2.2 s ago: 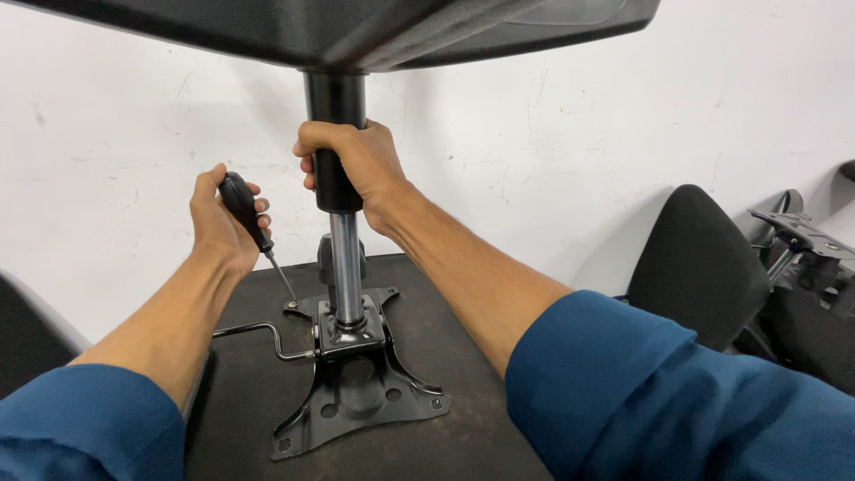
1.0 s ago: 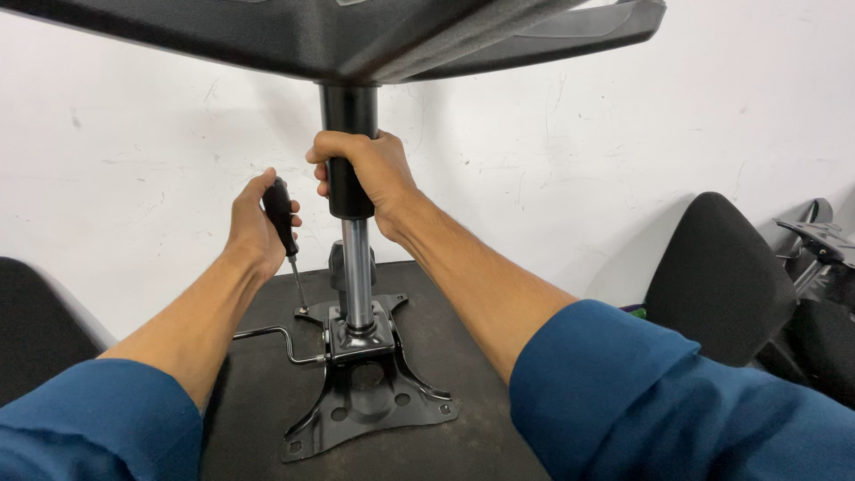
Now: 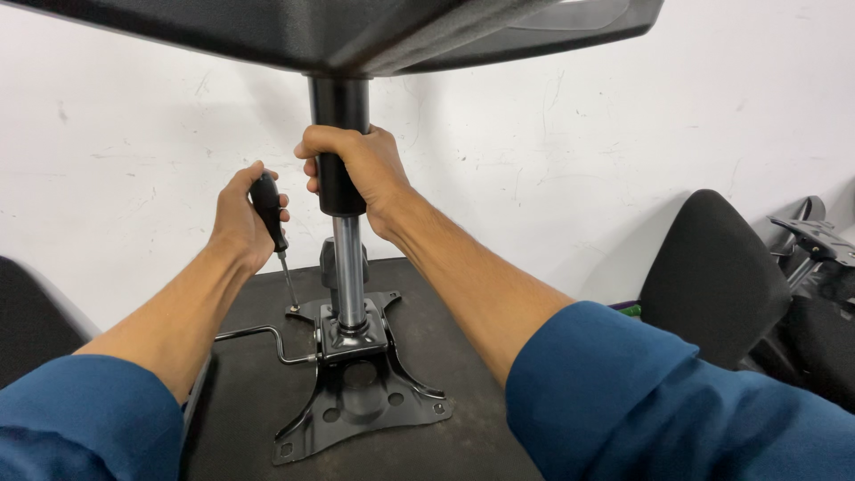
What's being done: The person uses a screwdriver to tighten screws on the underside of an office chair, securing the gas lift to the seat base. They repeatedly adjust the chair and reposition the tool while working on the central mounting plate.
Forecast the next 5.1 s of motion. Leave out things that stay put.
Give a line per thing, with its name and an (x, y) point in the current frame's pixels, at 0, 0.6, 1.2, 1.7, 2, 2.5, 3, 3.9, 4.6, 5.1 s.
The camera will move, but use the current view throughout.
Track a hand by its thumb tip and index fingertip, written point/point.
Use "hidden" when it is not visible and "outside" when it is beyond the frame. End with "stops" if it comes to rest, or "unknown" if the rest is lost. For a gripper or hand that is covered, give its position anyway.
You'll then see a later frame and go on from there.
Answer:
black-handled screwdriver: (272, 226) (264, 226) (259, 226) (259, 225) (259, 225) (262, 225) (260, 225) (264, 226) (251, 224) (254, 225)
left hand: (255, 164)/(271, 178) (247, 167)/(265, 183) (237, 168)/(255, 180) (240, 162)/(251, 183) (240, 164)/(254, 183) (240, 159)/(260, 176) (250, 165)/(260, 179) (245, 168)/(247, 173) (240, 160)/(237, 169) (246, 171)/(245, 169)

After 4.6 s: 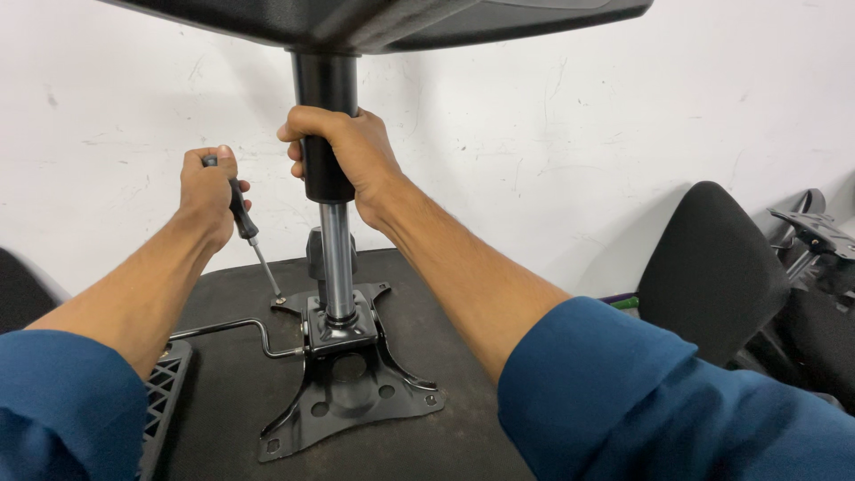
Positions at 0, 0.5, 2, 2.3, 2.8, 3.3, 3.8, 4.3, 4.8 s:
black-handled screwdriver: (240, 214) (244, 215) (247, 216) (241, 216) (240, 216) (243, 216) (262, 214) stops
left hand: (228, 148)/(225, 157) (235, 159)/(233, 157) (231, 146)/(239, 165) (226, 153)/(226, 169) (230, 152)/(229, 168) (235, 153)/(234, 171) (262, 150)/(265, 166) (241, 142)/(266, 164) (250, 147)/(263, 158)

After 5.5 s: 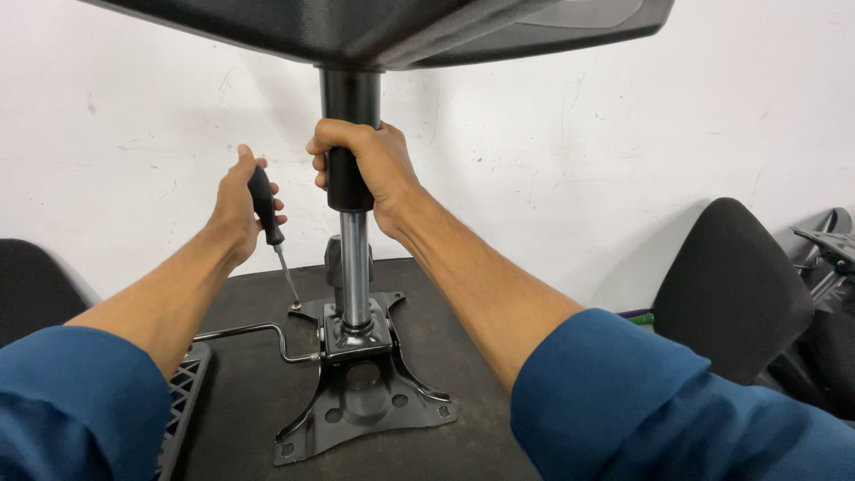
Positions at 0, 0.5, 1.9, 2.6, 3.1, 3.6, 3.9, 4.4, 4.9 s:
left hand: (255, 155)/(265, 169) (270, 177)/(261, 178) (272, 163)/(272, 171) (271, 161)/(270, 172) (275, 165)/(286, 175) (278, 163)/(278, 172) (265, 153)/(294, 170) (286, 163)/(275, 173) (281, 163)/(272, 178)

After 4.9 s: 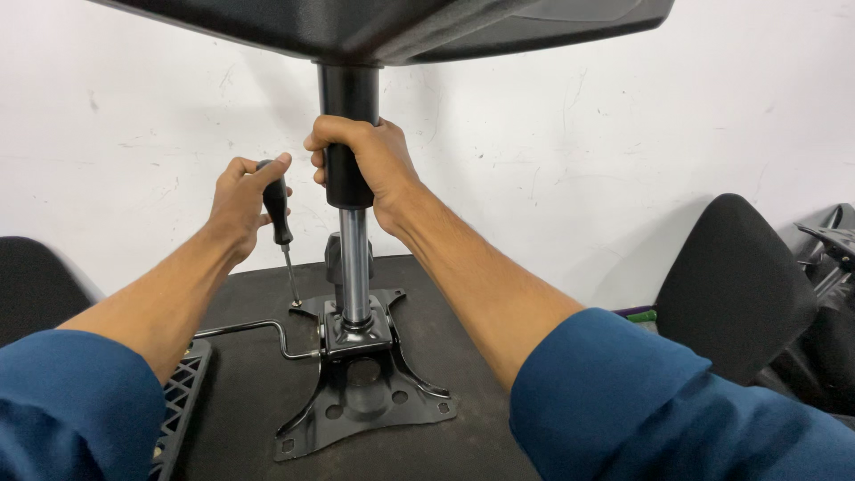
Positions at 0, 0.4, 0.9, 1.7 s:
left hand: (280, 159)/(271, 174) (257, 143)/(265, 163) (279, 158)/(265, 167) (282, 177)/(267, 175)

